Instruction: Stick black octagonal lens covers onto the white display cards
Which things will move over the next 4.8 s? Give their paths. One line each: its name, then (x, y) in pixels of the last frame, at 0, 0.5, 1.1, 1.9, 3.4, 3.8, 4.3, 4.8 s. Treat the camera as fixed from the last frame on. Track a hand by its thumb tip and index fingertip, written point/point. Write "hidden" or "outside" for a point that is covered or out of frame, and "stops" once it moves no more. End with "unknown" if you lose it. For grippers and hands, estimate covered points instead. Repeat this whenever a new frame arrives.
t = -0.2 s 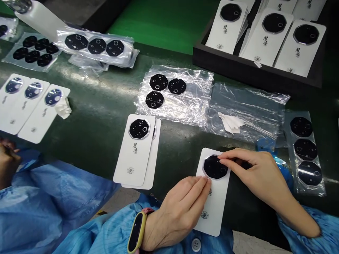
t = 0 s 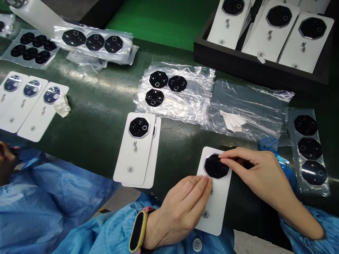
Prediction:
left hand: (204, 195)/(212, 183) (204, 195)/(211, 183) (204, 194)/(211, 183) (202, 193)/(211, 184) (200, 196)/(209, 183) (202, 196)/(210, 182) (201, 194)/(209, 182) (200, 189)/(209, 181)

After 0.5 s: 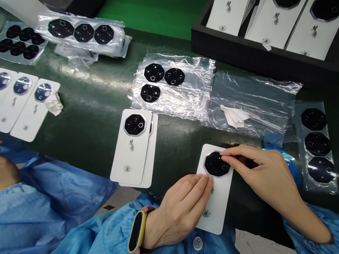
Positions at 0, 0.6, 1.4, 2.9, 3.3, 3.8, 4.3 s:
left hand: (204, 195)/(212, 182) (204, 194)/(212, 182) (202, 193)/(211, 183) (200, 195)/(209, 181) (202, 196)/(210, 181) (201, 193)/(210, 180) (200, 188)/(209, 180)
right hand: (227, 150)/(218, 156) (228, 152)/(221, 157) (227, 149)/(219, 158) (225, 154)/(216, 159) (223, 155)/(217, 159) (223, 155)/(218, 157) (226, 157)/(221, 161)

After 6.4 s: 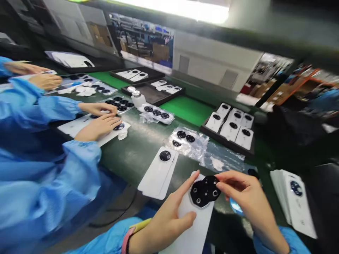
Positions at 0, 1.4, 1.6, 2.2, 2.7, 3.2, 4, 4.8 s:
white display card: (192, 222) (200, 237) (200, 237) (201, 234) (202, 234) (200, 235) (199, 231) (201, 219)
black octagonal lens cover: (210, 188) (207, 208) (207, 209) (207, 207) (207, 206) (206, 210) stops
left hand: (190, 212)/(198, 172) (196, 237)/(202, 180) (197, 239)/(203, 182) (196, 239)/(203, 181) (196, 238)/(202, 180) (197, 237)/(202, 182) (200, 231)/(202, 181) (191, 227)/(197, 187)
right hand: (213, 185)/(212, 182) (212, 198)/(204, 195) (212, 198)/(204, 195) (212, 198)/(205, 194) (213, 195)/(205, 195) (214, 199)/(208, 204) (220, 206)/(205, 197) (215, 199)/(199, 199)

